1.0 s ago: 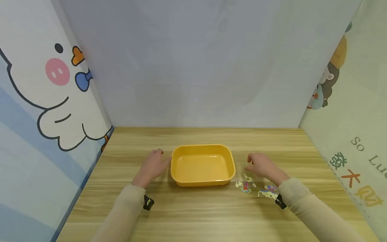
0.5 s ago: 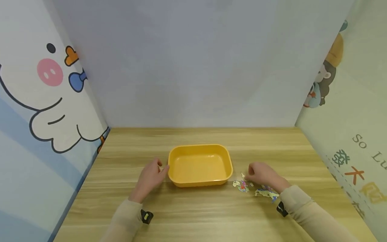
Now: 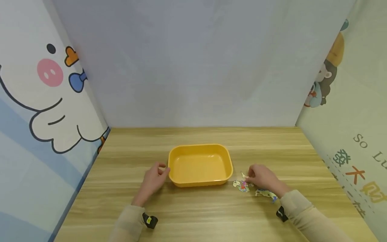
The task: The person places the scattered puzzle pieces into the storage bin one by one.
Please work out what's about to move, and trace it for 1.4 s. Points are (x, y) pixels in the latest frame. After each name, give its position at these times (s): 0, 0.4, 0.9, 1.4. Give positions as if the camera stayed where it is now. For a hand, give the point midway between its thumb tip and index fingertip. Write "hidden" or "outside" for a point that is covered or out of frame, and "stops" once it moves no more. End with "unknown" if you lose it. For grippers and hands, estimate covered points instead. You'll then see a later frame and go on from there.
slender cream puzzle piece: (244, 176) (244, 176) (244, 174) (243, 160)
right hand: (242, 175) (242, 176) (242, 172) (240, 156)

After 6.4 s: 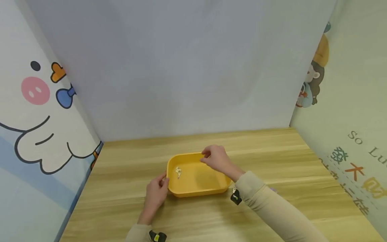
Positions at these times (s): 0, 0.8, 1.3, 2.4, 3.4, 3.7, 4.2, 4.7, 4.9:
small pink-purple puzzle piece: (243, 189) (243, 189) (243, 189) (242, 188) (239, 173) (231, 164) (212, 160) (198, 163) (193, 165)
right hand: (198, 155) (235, 172) (238, 184) (239, 183) (236, 170) (228, 162) (210, 159) (197, 161) (193, 162)

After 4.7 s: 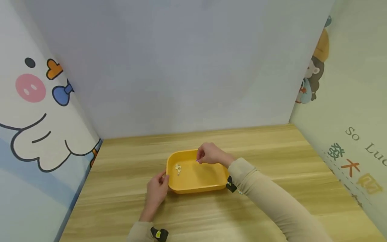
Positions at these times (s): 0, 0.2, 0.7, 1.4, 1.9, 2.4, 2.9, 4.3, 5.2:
small pink-purple puzzle piece: (198, 161) (193, 162) (186, 165) (185, 166) hidden hidden hidden (186, 168) (186, 168)
right hand: (197, 159) (192, 160) (184, 163) (184, 164) (182, 165) (181, 165) (181, 164) (193, 160) (234, 173)

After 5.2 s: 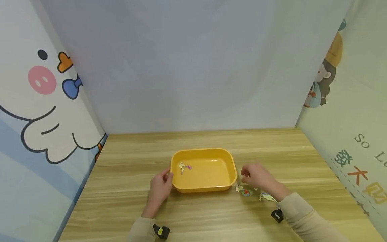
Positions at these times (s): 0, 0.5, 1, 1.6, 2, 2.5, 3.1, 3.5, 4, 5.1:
rounded cream puzzle piece: (239, 188) (239, 188) (238, 187) (239, 185) (241, 184) (239, 183) (244, 175) (241, 167) (231, 160) (209, 159)
right hand: (237, 174) (233, 183) (233, 182) (234, 182) (235, 180) (235, 177) (238, 170) (236, 162) (227, 155) (207, 156)

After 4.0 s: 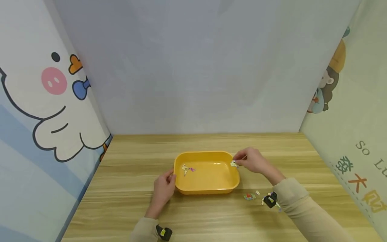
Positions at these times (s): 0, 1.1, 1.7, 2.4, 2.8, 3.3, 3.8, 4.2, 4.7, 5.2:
rounded cream puzzle piece: (234, 163) (212, 162) (202, 167) (201, 170) stops
right hand: (230, 158) (210, 158) (200, 162) (199, 164) (199, 164) (199, 165) (197, 166) (197, 166) (200, 164) (201, 159)

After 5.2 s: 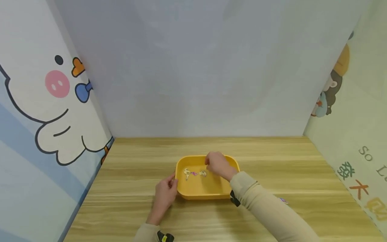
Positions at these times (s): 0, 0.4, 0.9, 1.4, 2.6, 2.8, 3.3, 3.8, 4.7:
tiny cream puzzle piece: hidden hidden hidden (261, 198) (261, 197) (260, 197) (259, 193) (258, 193) (257, 184)
right hand: (204, 163) (212, 159) (228, 156) (243, 169) (255, 194) (255, 193) (253, 188) (251, 187) (250, 179)

